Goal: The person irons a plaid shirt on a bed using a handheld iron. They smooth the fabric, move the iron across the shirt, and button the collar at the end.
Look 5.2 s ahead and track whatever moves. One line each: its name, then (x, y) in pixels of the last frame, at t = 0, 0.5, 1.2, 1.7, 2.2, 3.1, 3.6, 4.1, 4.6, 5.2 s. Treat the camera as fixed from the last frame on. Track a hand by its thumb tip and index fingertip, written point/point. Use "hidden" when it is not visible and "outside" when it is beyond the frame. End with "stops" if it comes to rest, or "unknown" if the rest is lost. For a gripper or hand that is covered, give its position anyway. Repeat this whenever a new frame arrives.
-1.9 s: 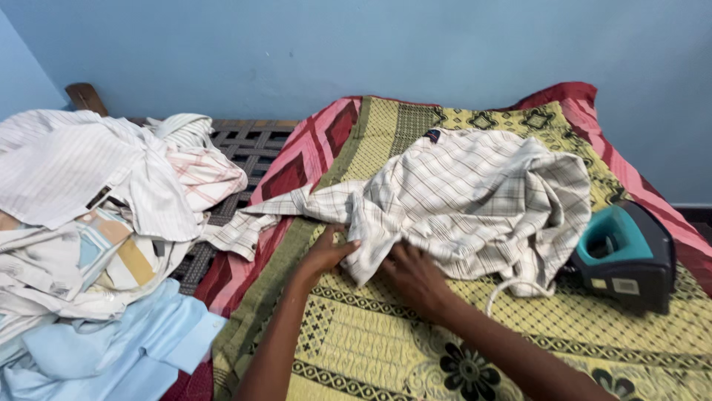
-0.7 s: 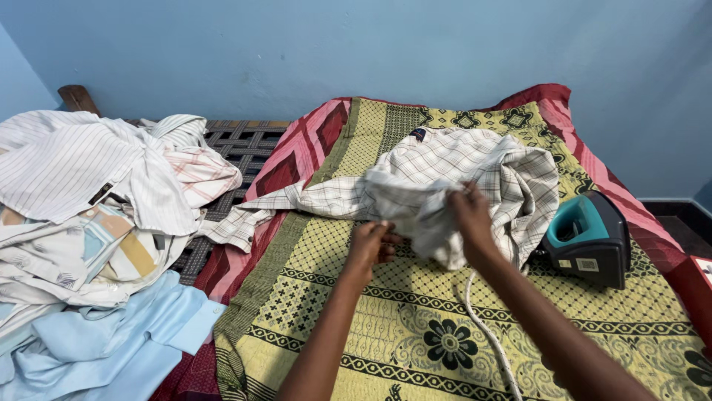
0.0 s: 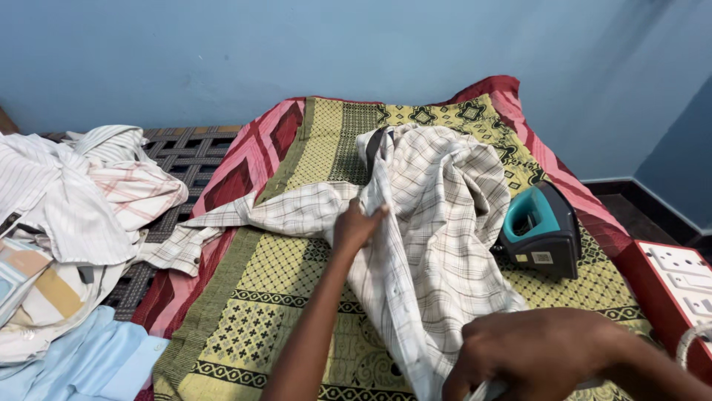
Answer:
white plaid shirt: (434, 239) (419, 238) (376, 228) (376, 221) (433, 111) (366, 212) (354, 204) (349, 212) (378, 238) (380, 227)
left hand: (384, 212)/(357, 207) (382, 206)/(378, 219) (222, 206)/(236, 203) (267, 203)/(276, 203) (293, 103)/(292, 98) (329, 237)/(325, 235) (374, 228)/(372, 209) (413, 293)/(412, 290) (436, 361)/(467, 336) (322, 187)/(311, 179)
right hand: outside (409, 382)/(406, 373) (379, 268)/(378, 256) (392, 278)/(371, 255) (480, 73)/(475, 67) (412, 258)/(414, 256) (470, 285)/(457, 277) (399, 215)/(409, 193) (464, 218)/(485, 186) (434, 216)/(440, 195)

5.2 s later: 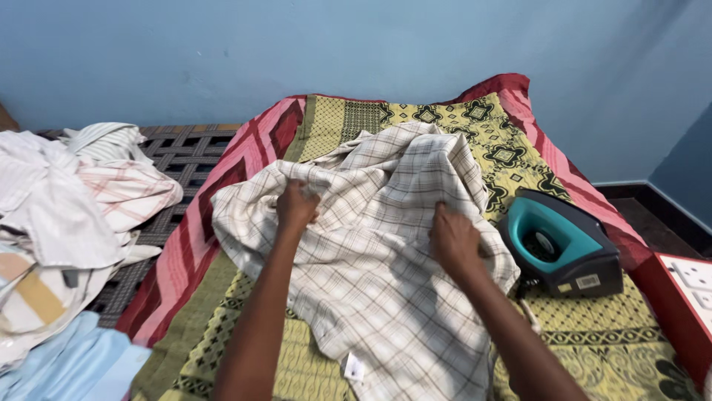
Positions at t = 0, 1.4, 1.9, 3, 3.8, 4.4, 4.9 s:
white plaid shirt: (378, 239) (353, 227) (356, 227) (360, 238) (357, 237) (356, 240) (356, 232)
left hand: (317, 196)/(307, 187) (304, 216)/(297, 200) (301, 208)/(296, 193) (400, 396)/(399, 389) (270, 278)/(251, 268) (265, 270)/(236, 258) (250, 265)/(249, 258)
right hand: (435, 230)/(442, 207) (376, 239)/(383, 205) (376, 256)/(372, 230) (470, 250)/(476, 240) (383, 299)/(393, 281) (360, 326)/(363, 289) (335, 369)/(358, 357)

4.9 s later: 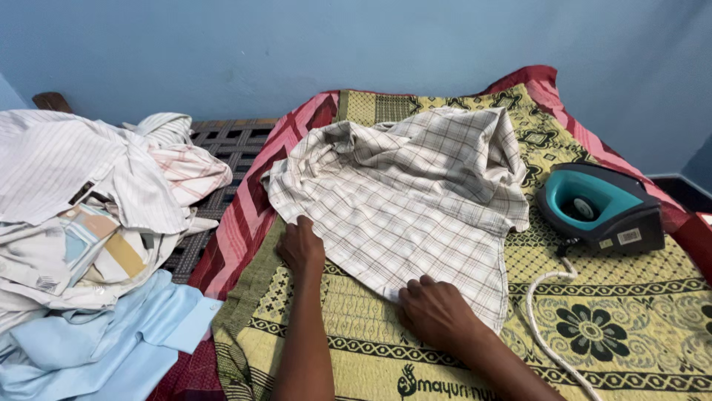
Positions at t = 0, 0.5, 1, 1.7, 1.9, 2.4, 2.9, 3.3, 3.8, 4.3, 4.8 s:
teal and black iron: (599, 207) (599, 207) (599, 207) (586, 244) (517, 280) (391, 277) (411, 288) (446, 314) (437, 280) (480, 256) (490, 251)
left hand: (308, 230)/(307, 223) (274, 226)/(272, 217) (496, 310)/(490, 270) (443, 317)/(451, 316) (357, 235)/(362, 241) (304, 240)/(291, 232) (281, 233)/(280, 229) (317, 236)/(312, 221) (327, 239)/(322, 222) (402, 268)/(380, 243) (400, 267)/(379, 241)
right hand: (396, 312)/(416, 304) (377, 342)/(371, 295) (545, 203)/(551, 201) (571, 228)/(580, 214) (510, 266)/(510, 245) (386, 265)/(387, 248) (403, 275)/(405, 258) (437, 297)/(439, 277) (424, 262)/(435, 242) (472, 232)/(483, 222) (481, 234)/(487, 225)

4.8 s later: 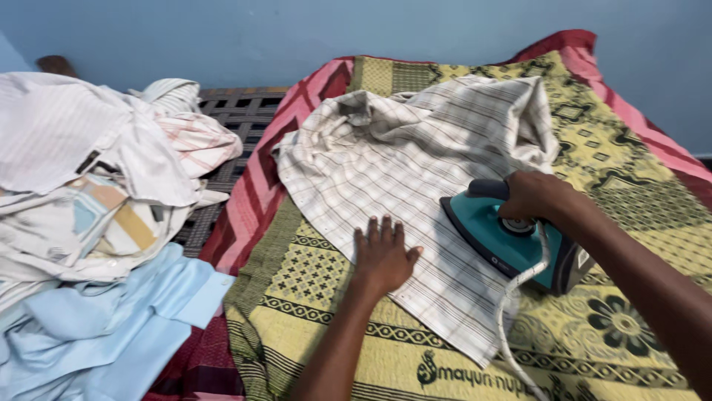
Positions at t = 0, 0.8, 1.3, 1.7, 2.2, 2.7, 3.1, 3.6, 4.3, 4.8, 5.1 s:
white plaid shirt: (417, 184) (406, 168) (439, 158) (438, 152) (434, 170) (433, 179) (434, 180) (430, 177) (438, 173) (443, 171) (416, 169)
teal and black iron: (514, 234) (462, 206) (405, 177) (416, 207) (372, 205) (352, 228) (344, 228) (343, 215) (389, 214) (396, 197) (451, 216)
left hand: (419, 248)/(397, 221) (297, 182)/(288, 178) (291, 182)/(282, 178) (282, 186)/(282, 180) (281, 183)/(283, 179) (282, 185)/(282, 181) (273, 187)/(279, 183) (272, 189)/(270, 181) (314, 185)/(310, 175) (341, 196)/(333, 187) (347, 200)/(333, 184)
right hand: (505, 217)/(512, 207) (452, 191)/(455, 178) (395, 146)/(395, 143) (411, 182)/(405, 165) (369, 182)/(362, 168) (346, 197)/(346, 189) (335, 193)/(336, 185) (334, 176)/(337, 173) (379, 175)/(383, 173) (391, 161)/(393, 158) (445, 177)/(449, 172)

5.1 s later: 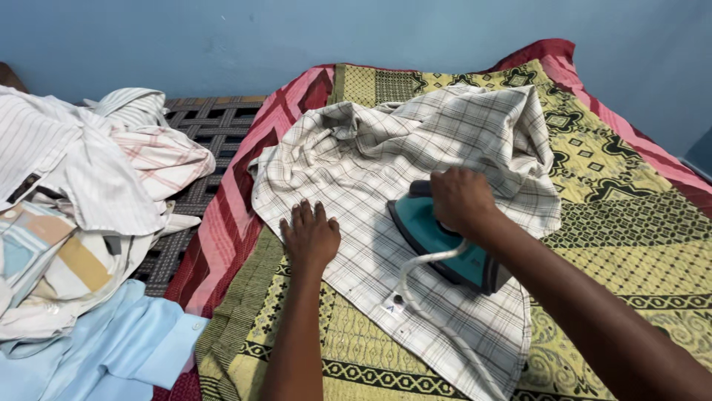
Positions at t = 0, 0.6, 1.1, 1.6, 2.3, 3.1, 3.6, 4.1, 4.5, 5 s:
white plaid shirt: (406, 184) (447, 183) (411, 206) (421, 195) (413, 193) (416, 201) (416, 201) (412, 196) (429, 207) (455, 227)
teal and black iron: (448, 236) (396, 199) (537, 294) (456, 340) (480, 314) outside (698, 242) (680, 245) stops
left hand: (331, 220)/(316, 202) (334, 217)/(313, 202) (371, 242)/(354, 220) (347, 237)/(346, 228) (377, 259)/(362, 233) (384, 261)/(363, 235) (366, 267)/(365, 234) (346, 287)/(345, 267) (360, 273)/(360, 265) (458, 266)/(460, 259)
right hand: (439, 193)/(444, 187) (391, 166)/(392, 164) (517, 250)/(504, 229) (421, 279)/(413, 259) (456, 249)/(456, 240) (618, 210)/(613, 185) (622, 256)/(590, 215) (505, 240)/(503, 236) (563, 249)/(571, 247) (577, 285)/(557, 265)

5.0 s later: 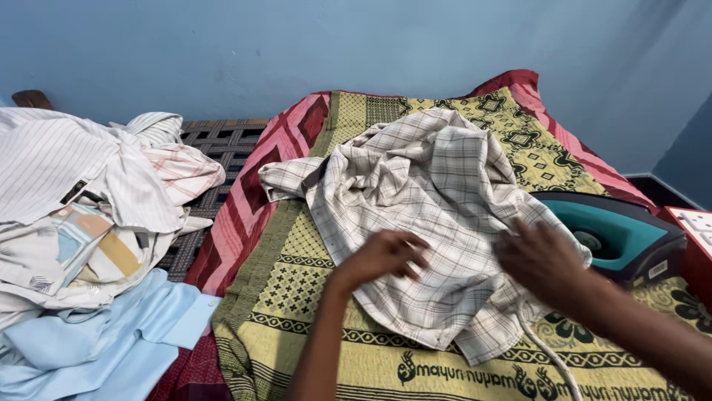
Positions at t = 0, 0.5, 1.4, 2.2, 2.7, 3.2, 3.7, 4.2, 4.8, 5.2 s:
white plaid shirt: (423, 223) (433, 220) (448, 224) (433, 213) (420, 222) (415, 228) (410, 230) (417, 233) (415, 240) (415, 241)
teal and black iron: (612, 237) (612, 237) (612, 237) (612, 237) (612, 237) (612, 237) (612, 237) (612, 237) (608, 234) (630, 266)
left hand: (422, 252)/(426, 248) (306, 203)/(304, 195) (392, 178)/(400, 163) (274, 194)/(265, 178) (262, 201)/(256, 176) (252, 202)/(253, 197) (350, 208)/(346, 208) (344, 214)/(336, 216) (346, 237)/(357, 229) (350, 246)/(353, 238)
right hand: (518, 268)/(503, 253) (355, 289)/(346, 274) (371, 188)/(364, 181) (378, 181)/(381, 180) (395, 325)/(393, 321) (420, 235)/(426, 226) (431, 239)/(434, 235) (439, 269)/(431, 239) (579, 266)/(577, 263) (571, 235)/(590, 215)

